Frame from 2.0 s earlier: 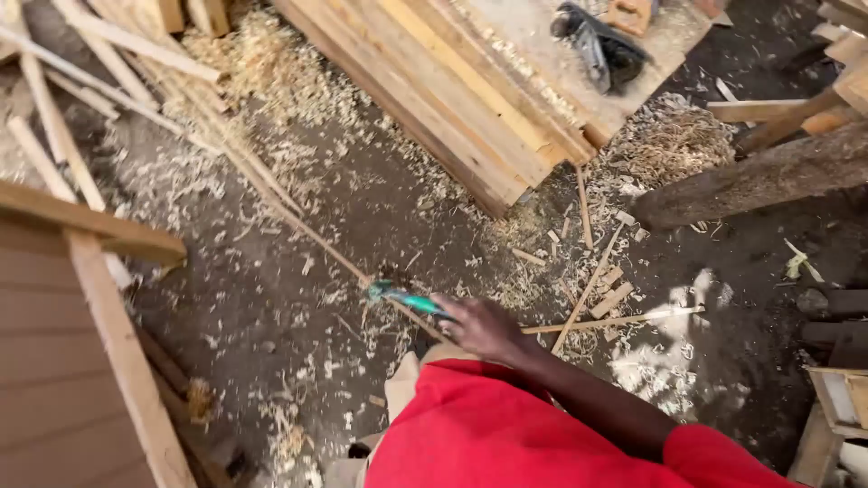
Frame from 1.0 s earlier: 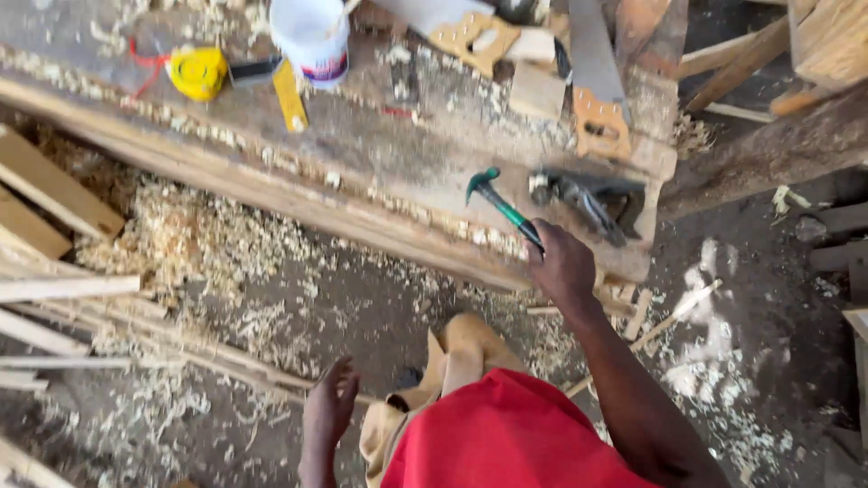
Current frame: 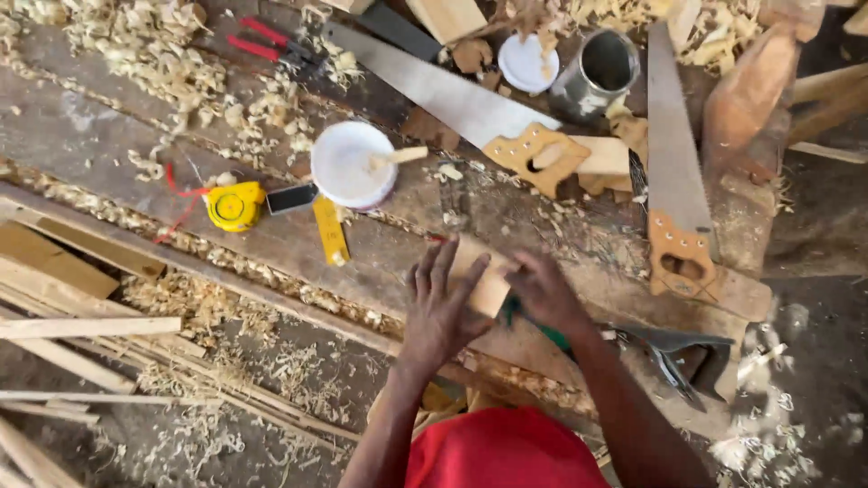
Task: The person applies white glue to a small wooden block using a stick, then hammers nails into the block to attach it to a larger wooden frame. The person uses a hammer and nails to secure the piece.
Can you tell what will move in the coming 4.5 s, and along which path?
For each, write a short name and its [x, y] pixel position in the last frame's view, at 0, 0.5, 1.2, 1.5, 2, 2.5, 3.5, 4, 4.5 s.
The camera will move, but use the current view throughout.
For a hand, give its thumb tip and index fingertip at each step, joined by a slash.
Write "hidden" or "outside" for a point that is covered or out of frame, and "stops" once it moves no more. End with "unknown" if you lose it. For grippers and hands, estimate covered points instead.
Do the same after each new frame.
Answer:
small grooved wooden block: [481, 277] [420, 271] [408, 270] [411, 271] [419, 270] [417, 276] [418, 272] [411, 276] [405, 283]
handsaw with light wooden handle: [464, 108] [457, 99] [436, 132] stops
small steel nail: hidden hidden hidden [463, 107] [467, 147] [471, 185] hidden hidden [428, 313]
left hand: [490, 320]/[487, 258] [403, 295]/[398, 247] [382, 290]/[391, 254] [377, 291]/[397, 260] [389, 290]/[407, 259] [390, 299]/[409, 265] [428, 309]/[435, 294] [421, 305]/[433, 304] [422, 319]/[432, 320]
right hand: [499, 281]/[488, 268] [472, 94]/[468, 81] [442, 92]/[465, 88] [466, 112]/[471, 122] [577, 239]/[578, 236] [487, 196]/[488, 191] [488, 187]/[496, 178] [464, 197]/[465, 195] [446, 314]/[443, 316]

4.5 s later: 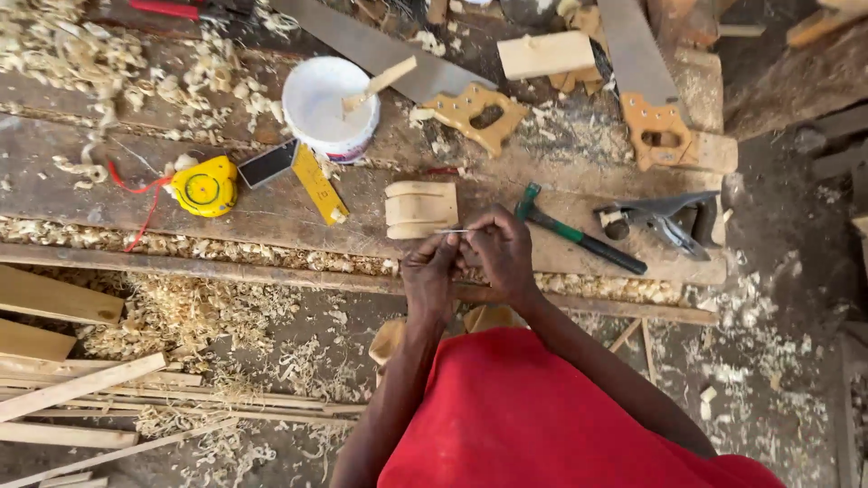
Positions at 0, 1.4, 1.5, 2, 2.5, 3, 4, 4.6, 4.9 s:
green and black claw hammer: [574, 235] [478, 224] [493, 217] [515, 212] [520, 231] [482, 227] [508, 207] stops
small steel nail: [454, 230] [429, 201] [426, 200] [431, 196] hidden hidden hidden [426, 206] [428, 211]
left hand: [449, 239]/[458, 238] [420, 201]/[431, 209] [420, 202]/[428, 209] [417, 209]/[429, 195] [433, 235]/[423, 199] [432, 234]/[425, 200] [432, 239]/[424, 206] [426, 220]/[423, 201] [412, 245]/[410, 236]
right hand: [473, 224]/[472, 227] [489, 248]/[476, 256] [503, 243]/[486, 244] [514, 238]/[507, 255] [509, 260]/[497, 252] [488, 238]/[489, 267] [517, 224]/[513, 257] [555, 158]/[561, 164] [559, 139]/[561, 133]

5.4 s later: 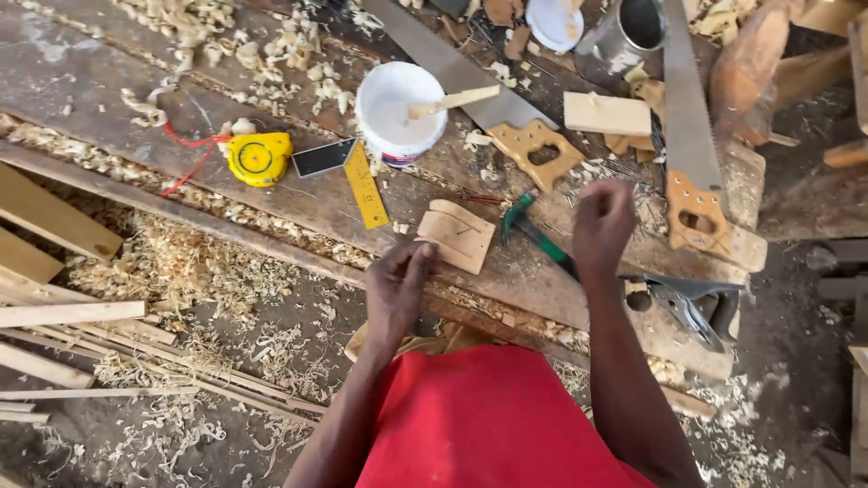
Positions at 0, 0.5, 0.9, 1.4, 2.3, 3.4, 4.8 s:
small grooved wooden block: [456, 236] [449, 236] [381, 261] [346, 276] [335, 236] [350, 229] [355, 222]
wooden glue stick: [453, 100] [453, 100] [453, 100] [418, 104] [427, 120] [441, 232] [443, 129]
left hand: [428, 251]/[439, 250] [408, 246]/[417, 249] [396, 248]/[378, 242] [305, 276]/[327, 251] [279, 218]/[317, 222] [288, 197]/[349, 208] [302, 204]/[354, 212]
right hand: [586, 192]/[583, 194] [460, 270]/[477, 209] [421, 272]/[404, 256] [434, 69]/[440, 100] [454, 114]/[450, 109] [495, 241]/[467, 236] [480, 134]/[470, 122]

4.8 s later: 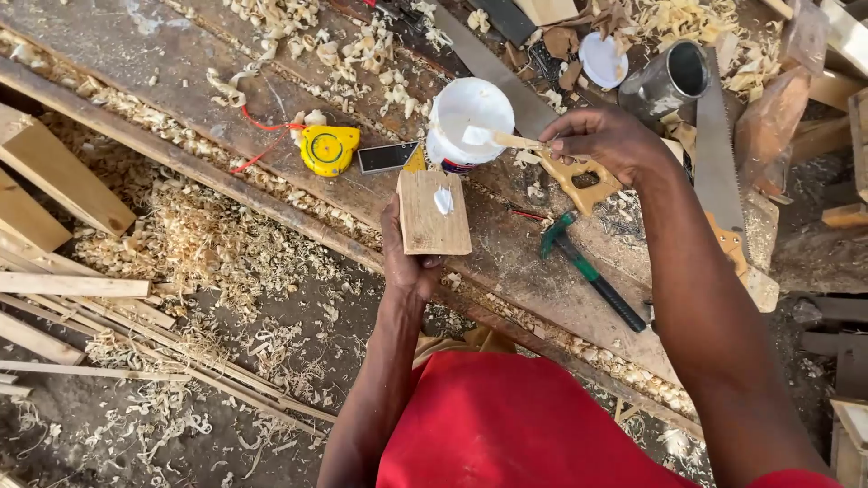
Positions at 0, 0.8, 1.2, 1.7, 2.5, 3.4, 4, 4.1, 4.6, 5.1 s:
small grooved wooden block: [434, 213] [450, 224] [460, 235] [463, 243] [473, 248] [473, 247] [469, 240] [463, 236] [446, 234] [451, 240]
wooden glue stick: [510, 140] [495, 215] [500, 264] [513, 256] [507, 262] [532, 262] [536, 273] [527, 291] [517, 285] [499, 301]
left hand: [390, 190]/[431, 204] [411, 186]/[448, 213] [424, 190]/[470, 197] [430, 203]/[466, 206] [443, 220]/[467, 225] [437, 204]/[477, 216] [430, 208]/[468, 213] [418, 207]/[459, 209] [405, 242]/[417, 224] [427, 225]/[426, 201]
right hand: [555, 147]/[544, 135] [542, 232]/[526, 221] [536, 281]/[523, 264] [550, 283]/[535, 267] [544, 287]/[529, 275] [555, 290]/[549, 272] [560, 299]/[556, 286] [555, 314]/[548, 301] [536, 324]/[530, 308] [525, 338]/[518, 319]

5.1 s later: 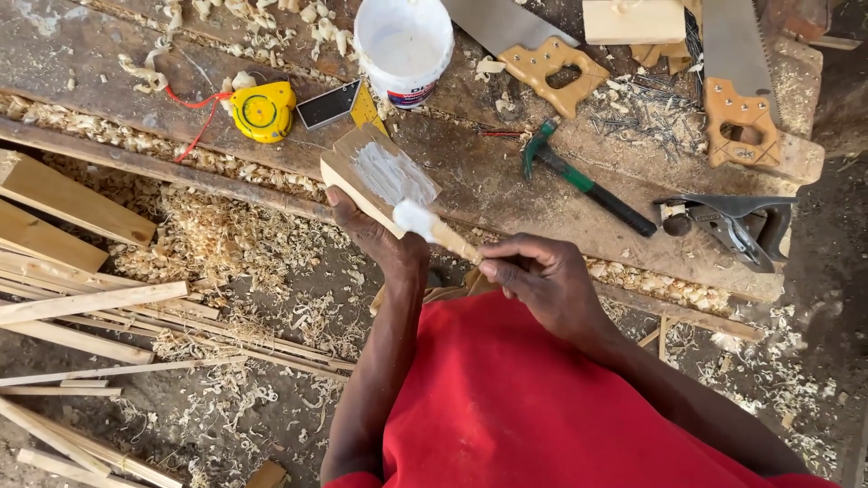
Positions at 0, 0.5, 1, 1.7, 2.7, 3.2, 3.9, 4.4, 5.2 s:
small grooved wooden block: [381, 180] [385, 177] [408, 184] [414, 192] [428, 198] [423, 192] [438, 216] [446, 203] [439, 197]
wooden glue stick: [445, 236] [440, 248] [445, 237] [492, 201] [502, 167] [484, 200] [513, 188] [483, 181] [477, 179]
left hand: [338, 170]/[350, 143] [338, 187]/[360, 162] [348, 177]/[385, 149] [361, 162]/[408, 148] [391, 156]/[424, 156] [390, 154]/[419, 158] [416, 168]/[446, 179] [412, 161]/[449, 169] [405, 156]/[434, 156]
right hand: [487, 269]/[479, 251] [485, 277]/[476, 258] [490, 258]/[477, 243] [544, 224]/[532, 207] [550, 203]/[541, 189] [525, 231]/[520, 219] [578, 181]/[561, 182] [535, 205]/[519, 192] [528, 202]/[510, 190]

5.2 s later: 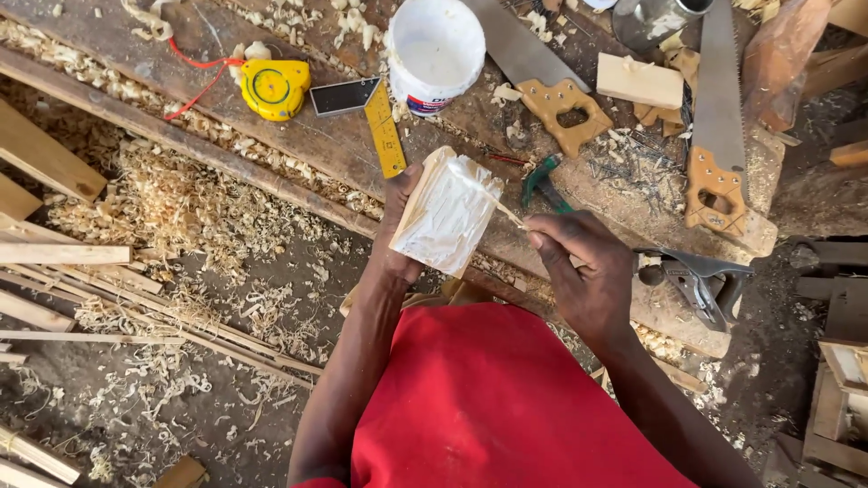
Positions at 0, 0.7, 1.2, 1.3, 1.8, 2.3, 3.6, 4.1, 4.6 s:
small grooved wooden block: [446, 211] [429, 204] [432, 203] [431, 206] [436, 205] [427, 204] [424, 212] [419, 209] [418, 207]
wooden glue stick: [494, 202] [486, 193] [468, 207] [489, 195] [455, 225] [447, 251] [503, 202] [497, 222] [504, 212]
left hand: [422, 165]/[446, 170] [392, 160]/[429, 167] [394, 162]/[428, 163] [393, 163]/[430, 162] [394, 167]/[427, 166] [388, 165]/[423, 161] [388, 171]/[421, 165] [383, 169]/[421, 160] [385, 172]/[416, 167]
right hand: [539, 233]/[524, 218] [532, 233]/[516, 218] [513, 248]/[497, 237] [530, 236]/[515, 223] [494, 252]/[481, 241] [500, 262]/[474, 253] [554, 230]/[537, 217] [546, 249]/[526, 242] [554, 240]/[539, 228]

